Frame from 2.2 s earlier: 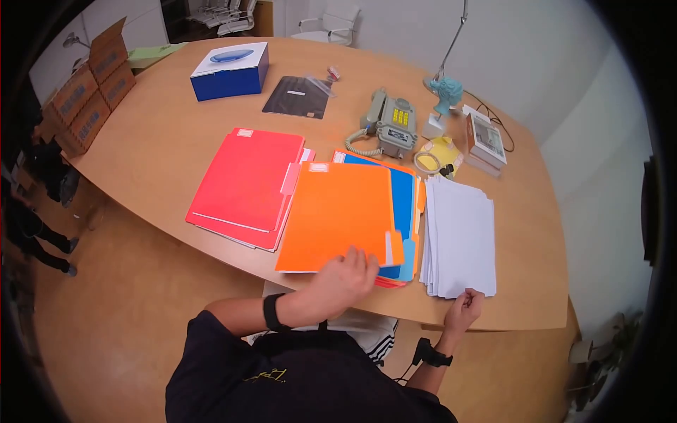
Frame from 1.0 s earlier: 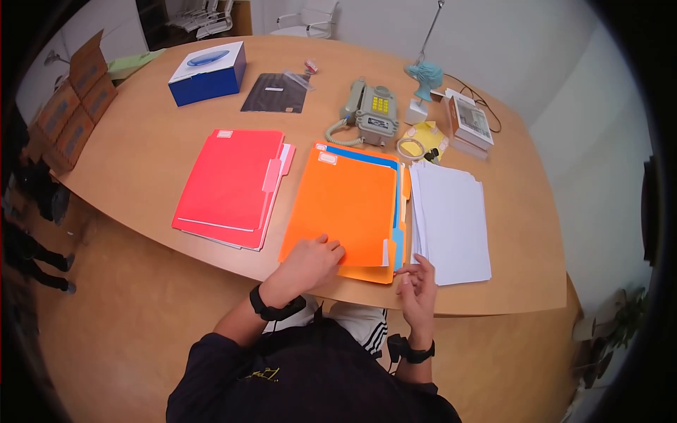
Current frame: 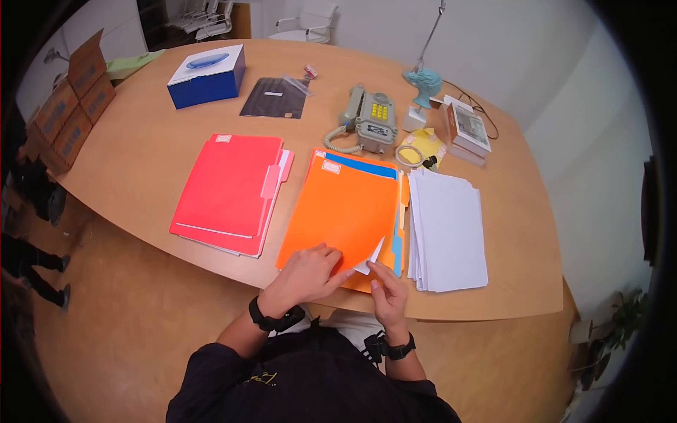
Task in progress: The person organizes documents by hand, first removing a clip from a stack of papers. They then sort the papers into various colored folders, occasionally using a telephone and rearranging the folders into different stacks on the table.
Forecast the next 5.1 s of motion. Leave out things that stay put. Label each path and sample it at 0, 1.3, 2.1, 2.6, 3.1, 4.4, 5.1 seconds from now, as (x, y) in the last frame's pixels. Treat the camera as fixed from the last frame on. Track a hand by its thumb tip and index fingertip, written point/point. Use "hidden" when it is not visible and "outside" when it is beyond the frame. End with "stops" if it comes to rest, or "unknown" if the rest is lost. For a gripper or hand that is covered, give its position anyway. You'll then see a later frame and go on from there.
orange folder: (338, 221) (292, 206) (351, 221) (354, 212) stops
white paper sheet: (371, 258) (345, 234) (448, 233) (444, 226) (442, 223) (446, 232) (446, 232)
left hand: (350, 273)/(334, 260) (271, 236)/(272, 240) (315, 279)/(313, 244) (322, 270)/(316, 235) (307, 259)/(313, 238) unknown
right hand: (372, 282)/(369, 264) (393, 284)/(403, 267) (490, 278)/(490, 274) (460, 288)/(479, 278) (446, 277)/(464, 269) (465, 276)/(489, 271) (469, 277)/(488, 272)

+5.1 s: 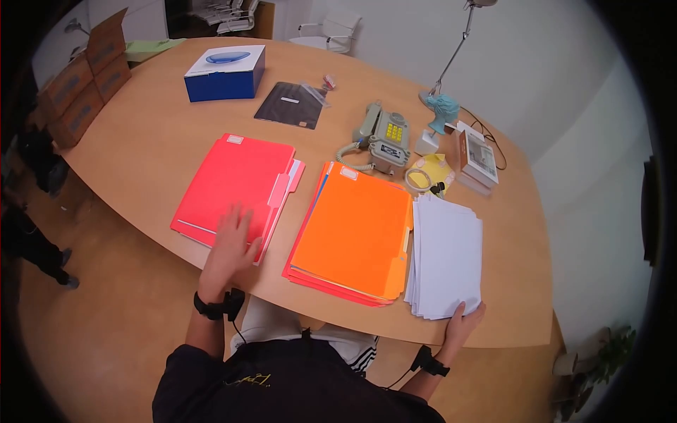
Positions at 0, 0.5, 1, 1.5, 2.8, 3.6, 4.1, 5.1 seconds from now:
red folder: (236, 188) (232, 202) (215, 200) (179, 231) (128, 200) (348, 209) (346, 216) (348, 224)
white paper sheet: hidden (274, 243) (252, 226) (218, 236) (256, 258) (477, 268) (453, 254) (453, 268)
left hand: (261, 243)/(250, 212) (262, 249)/(248, 233) (224, 235)/(223, 233) (170, 259)/(170, 256) (136, 268)/(137, 254) (290, 253)/(306, 228) (296, 261)/(317, 250) (295, 267)/(307, 236)
right hand: (463, 305)/(482, 302) (465, 306)/(482, 303) (470, 309)/(485, 306) (333, 318)/(333, 299) (314, 322)/(301, 312) (476, 322)/(487, 316) (444, 303)/(449, 293) (414, 316)/(404, 308)

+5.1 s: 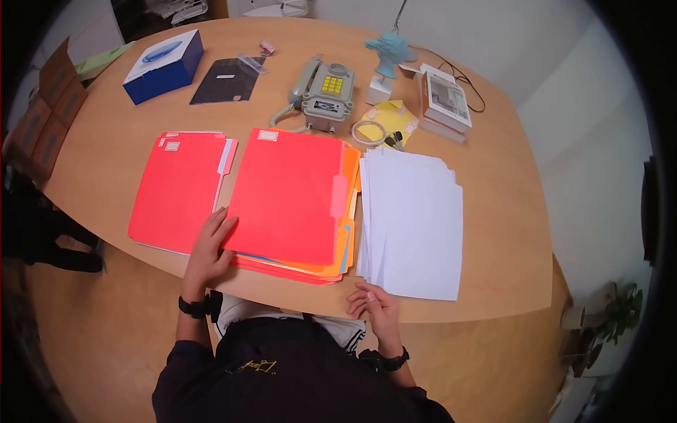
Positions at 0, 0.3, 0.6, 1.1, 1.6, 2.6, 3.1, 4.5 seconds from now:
pinkish-red folder: (178, 194) (178, 194) (178, 194) (178, 194) (177, 191) (172, 187) (148, 193) (134, 191)
white paper sheet: hidden hidden hidden hidden hidden (192, 215) (192, 215) (156, 186)
left hand: (228, 252)/(234, 218) (233, 253)/(236, 218) (234, 254)/(236, 218) (239, 261)/(229, 221) (208, 254)/(183, 218) (164, 237)/(164, 226) (114, 223)/(109, 219) (120, 237)/(121, 236)
right hand: (368, 294)/(356, 284) (359, 300)/(350, 295) (358, 299)/(350, 294) (353, 294)/(351, 290) (354, 294)/(351, 289) (352, 292)/(350, 288) (352, 291)/(350, 287) (441, 242)/(459, 222)

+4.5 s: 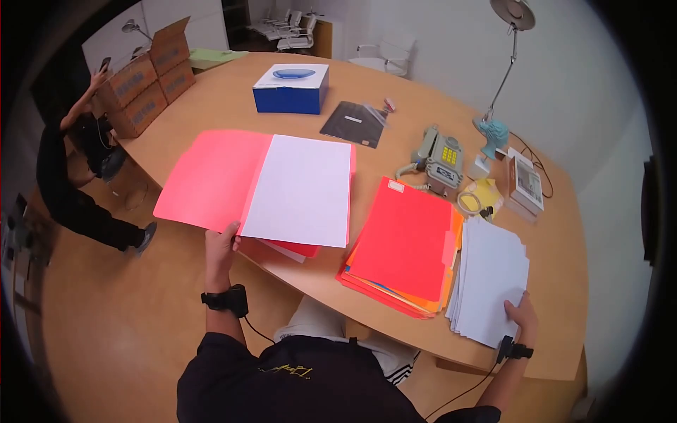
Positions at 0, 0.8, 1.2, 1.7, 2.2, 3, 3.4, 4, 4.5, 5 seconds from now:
pinkish-red folder: (254, 187) (340, 211) (366, 224) (367, 225) (362, 229) (362, 228) (362, 227) (360, 227) (362, 228) (336, 214)
white paper sheet: (301, 190) (383, 228) (404, 249) (403, 249) (405, 247) (406, 248) (407, 248) (409, 251) (411, 253) (405, 257)
left hand: (236, 221)/(236, 221) (317, 242)/(318, 247) (343, 260)/(342, 267) (341, 262)/(341, 265) (343, 260)/(344, 266) (346, 262)/(344, 267) (347, 263)/(343, 268) (346, 267)/(344, 270) (348, 269)/(346, 274) (348, 335)/(341, 331)
right hand: (507, 303)/(523, 289) (502, 276)/(517, 253) (480, 275)/(493, 250) (452, 261)/(471, 236) (461, 251)/(471, 236) (472, 239)/(477, 227) (461, 245)/(461, 234) stops

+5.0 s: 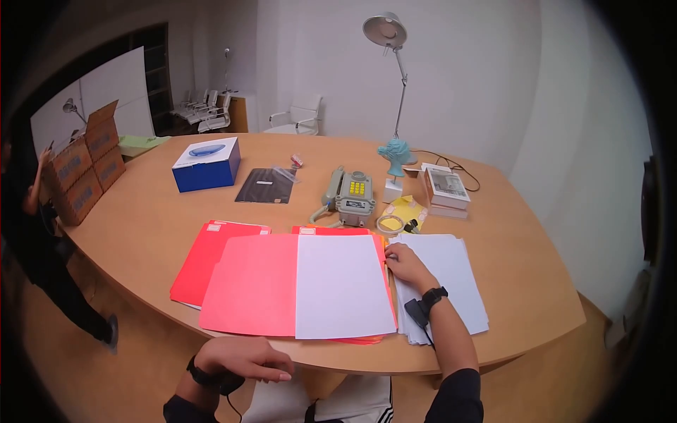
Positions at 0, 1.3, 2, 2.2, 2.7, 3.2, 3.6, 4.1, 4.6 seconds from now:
left hand: (289, 372)/(285, 373) (326, 225)/(328, 226) stops
right hand: (389, 260)/(387, 256) (388, 255)/(389, 253) (342, 197)/(353, 189) (341, 193)/(353, 183) stops

